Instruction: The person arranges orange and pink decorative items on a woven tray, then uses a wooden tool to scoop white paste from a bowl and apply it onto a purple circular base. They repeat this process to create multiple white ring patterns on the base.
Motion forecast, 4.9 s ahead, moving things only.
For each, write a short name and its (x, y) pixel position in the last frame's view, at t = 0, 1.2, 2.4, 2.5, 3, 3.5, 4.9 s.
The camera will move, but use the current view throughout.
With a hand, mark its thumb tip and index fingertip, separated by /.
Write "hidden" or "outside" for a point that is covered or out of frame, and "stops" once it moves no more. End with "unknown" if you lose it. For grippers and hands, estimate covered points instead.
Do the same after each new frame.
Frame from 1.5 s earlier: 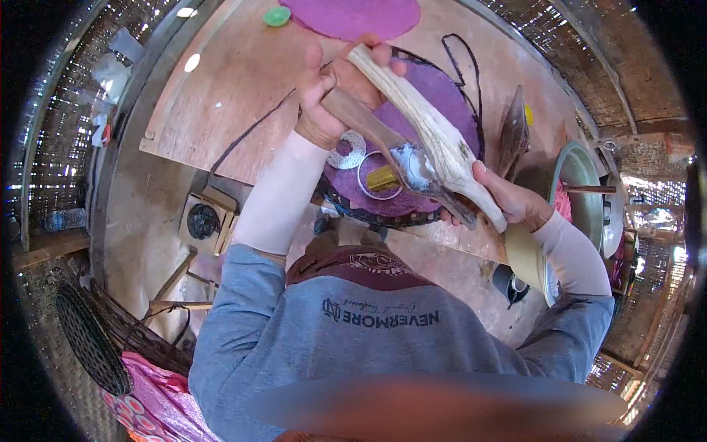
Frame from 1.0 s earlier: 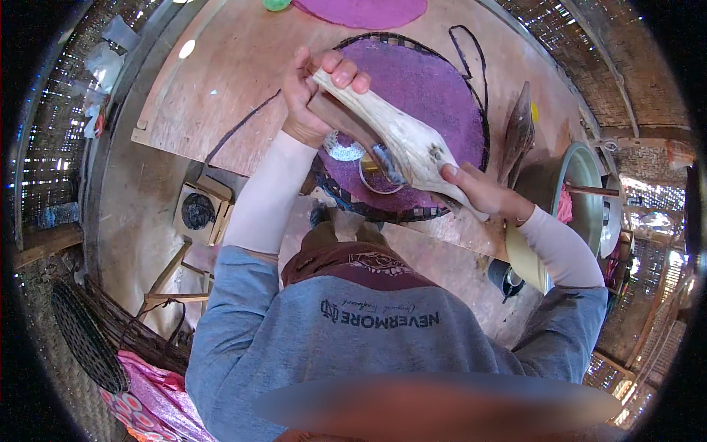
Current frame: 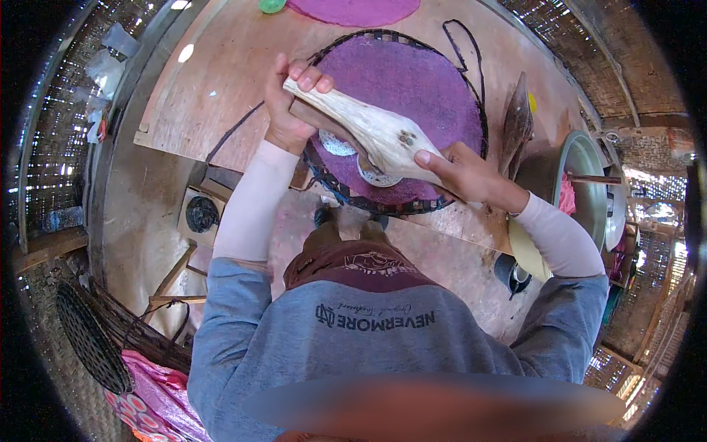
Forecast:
pale wooden plunger with white piston: (384, 137) (343, 78) (535, 175) (533, 177) (492, 152) (381, 140) (341, 156)
brown wooden press with brass tube: (356, 149) (336, 116) (509, 169) (507, 171) (463, 154) (356, 169) (319, 176)
thin white ring mold: (380, 169) (383, 161) (346, 173) stops
woven tray with purple mat: (392, 122) (392, 122) (387, 116) (384, 112) (370, 133) (377, 134) (377, 134)
left hand: (277, 55)/(287, 81) (364, 121)/(349, 84) (409, 216)/(411, 202) (402, 209)/(405, 198) (300, 170)/(308, 144) (206, 60)/(259, 59) (229, 107)/(238, 131)
right hand: (418, 157)/(444, 191) (379, 184)/(394, 132) (491, 223)/(481, 214) (491, 228)/(481, 220) (468, 216)/(462, 214) (422, 155)/(414, 191) (376, 174)/(422, 186)

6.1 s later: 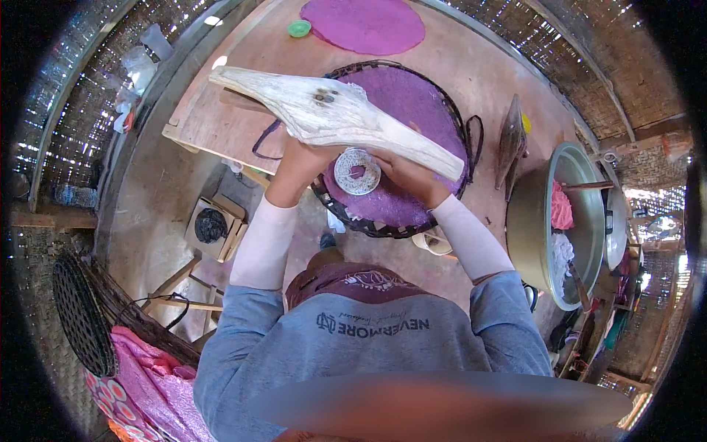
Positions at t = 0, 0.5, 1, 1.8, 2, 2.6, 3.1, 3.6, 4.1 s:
pale wooden plunger with white piston: (326, 112) (326, 107) (318, 105) (296, 109) (324, 132) (469, 168) (584, 203) (614, 194) (614, 224)
brown wooden press with brass tube: (298, 138) (313, 136) (315, 134) (287, 144) (313, 165) (416, 167) (424, 161) (591, 229) (607, 208)
thin white ring mold: (357, 171) (358, 172) (357, 172) (403, 189) (399, 195) stops
wooden-handled metal spatula: (579, 287) (579, 287) (579, 287) (579, 287) (579, 287) (579, 287) (579, 287) (595, 287) (610, 287)
left hand: (351, 138)/(344, 112) (352, 135)/(344, 111) (344, 130)/(338, 111) (328, 125)/(319, 105) (335, 146)/(325, 116) (418, 157)/(428, 143) (433, 196)/(455, 164) (601, 215)/(611, 173) (604, 221)/(619, 198)
right hand: (378, 159)/(370, 144) (377, 160)/(376, 153) (370, 183)/(371, 138) (395, 214)/(423, 163) (446, 172)/(473, 138) (494, 82)/(504, 59) (648, 219)/(656, 218) (577, 233)/(578, 232) (608, 283)/(608, 281)

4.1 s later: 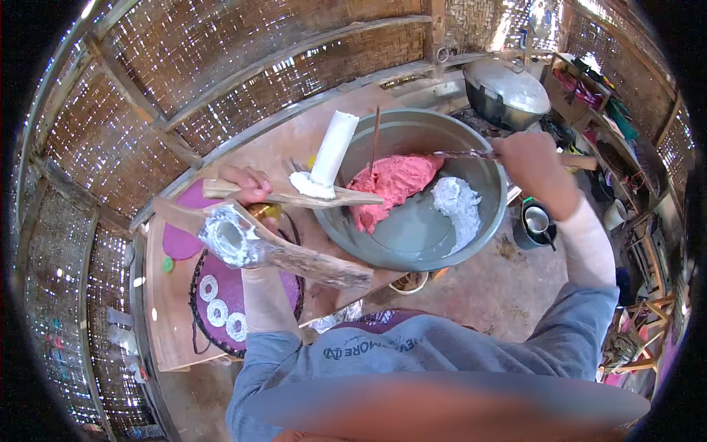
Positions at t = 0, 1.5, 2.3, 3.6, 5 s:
pale wooden plunger with white piston: (313, 190) (349, 177) (352, 162) (300, 225) (292, 143)
brown wooden press with brass tube: (235, 236) (357, 278) (334, 261) (239, 182) (268, 221)
wooden-handled metal spatula: (514, 157) (416, 205) (449, 154) (396, 223) (478, 234)
left hand: (281, 220)/(260, 193) (373, 233)/(394, 227) (369, 222)/(370, 212) (239, 187)/(247, 162) (278, 185)/(264, 166)
right hand: (503, 161)/(502, 158) (431, 218)/(424, 223) (462, 171)/(447, 177) (421, 218)/(411, 207) (472, 238)/(474, 235)

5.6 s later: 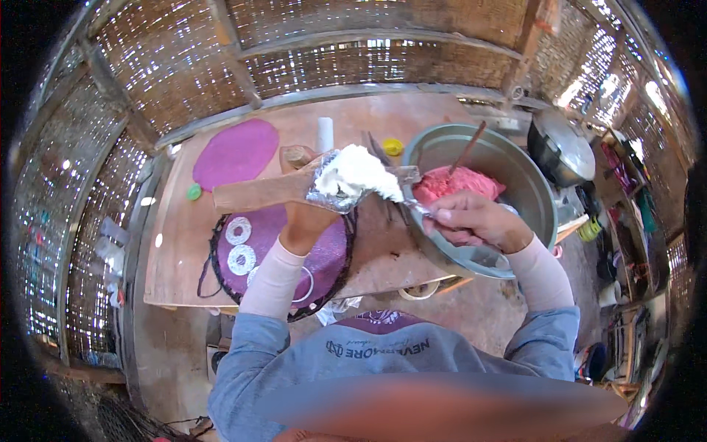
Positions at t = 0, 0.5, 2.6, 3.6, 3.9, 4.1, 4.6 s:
pale wooden plunger with white piston: (309, 149) (269, 156) (296, 233) (353, 199) (312, 231) (301, 238) (296, 253)
brown wooden press with brass tube: (329, 186) (314, 192) (212, 205) (231, 272) (258, 275) (270, 280) (268, 280)
wooden-handled metal spatula: (422, 210) (373, 214) (521, 252) stops
left hand: (357, 180)/(342, 162) (309, 191)/(304, 175) (229, 220)/(230, 191) (246, 276)/(234, 260) (278, 277)/(265, 259) (289, 290)/(277, 269) (279, 284)/(267, 267)
right hand: (442, 214)/(432, 233) (357, 216)/(357, 209) (365, 219)/(328, 229) (341, 219)/(363, 179) (301, 262)/(314, 202) (299, 282)/(298, 208) (327, 294)/(312, 297)

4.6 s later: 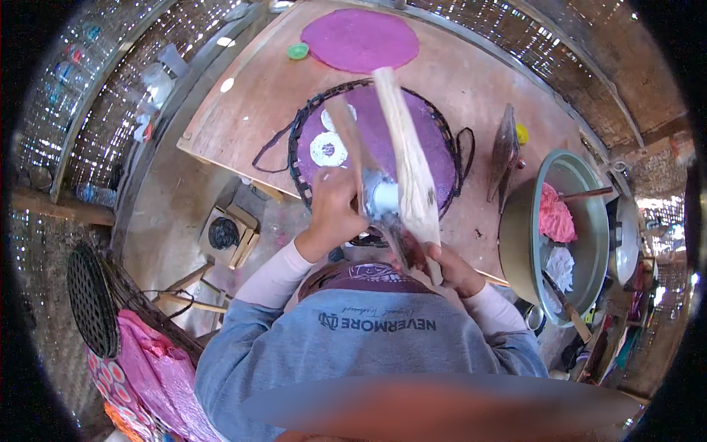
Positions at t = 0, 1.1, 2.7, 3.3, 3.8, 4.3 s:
pale wooden plunger with white piston: (413, 182) (485, 173) (357, 135) (330, 135) (368, 110) (283, 103)
brown wooden press with brass tube: (365, 193) (453, 166) (341, 152) (312, 146) (341, 125) (275, 130)
woven tray with purple mat: (374, 162) (365, 140) (373, 141) stops
left hand: (374, 203)/(372, 179) (292, 152)/(290, 143) (283, 90)/(288, 98) (257, 89)/(263, 98) (337, 130)/(350, 101) (297, 128)/(286, 105)
right hand: (432, 248)/(395, 232) (473, 229)/(450, 219) (392, 144)/(408, 185) (362, 149)/(394, 181) (396, 128)/(400, 163) (339, 191)/(346, 150)

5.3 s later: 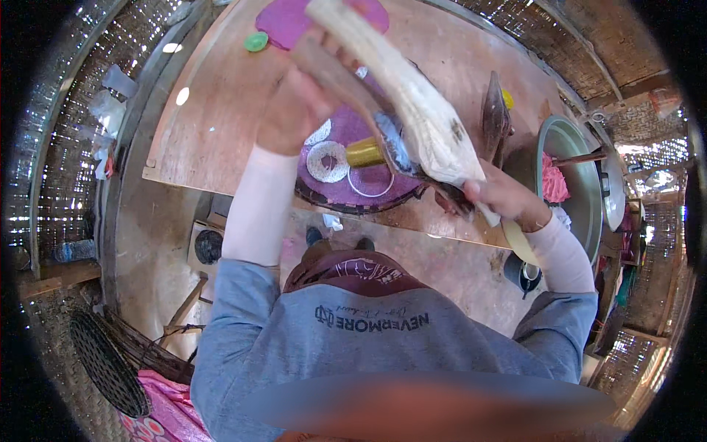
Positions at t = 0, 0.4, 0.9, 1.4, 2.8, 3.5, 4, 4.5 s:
pale wooden plunger with white piston: (425, 122) (382, 147) (394, 153) (367, 157) (304, 106) (304, 124) (482, 140) (575, 178)
brown wooden press with brass tube: (387, 144) (362, 161) (375, 170) (344, 168) (303, 139) (385, 135) (373, 166) (455, 189)
thin white ring mold: (370, 175) (370, 175) (370, 175) (370, 175) (369, 139) (374, 140) hidden hidden
left hand: (307, 80)/(354, 35) (292, 79)/(300, 98) (307, 97)/(311, 115) (284, 102)/(286, 124) (332, 131)/(317, 105) (383, 133)/(395, 91) (343, 186)/(358, 160) (471, 211)/(495, 155)
right hand: (460, 180)/(440, 195) (411, 157)/(428, 195) (420, 162)/(447, 195) (394, 172)/(433, 195) (368, 161)/(376, 105) (440, 45)/(414, 41) (453, 120)/(486, 80) (630, 223)/(627, 221)

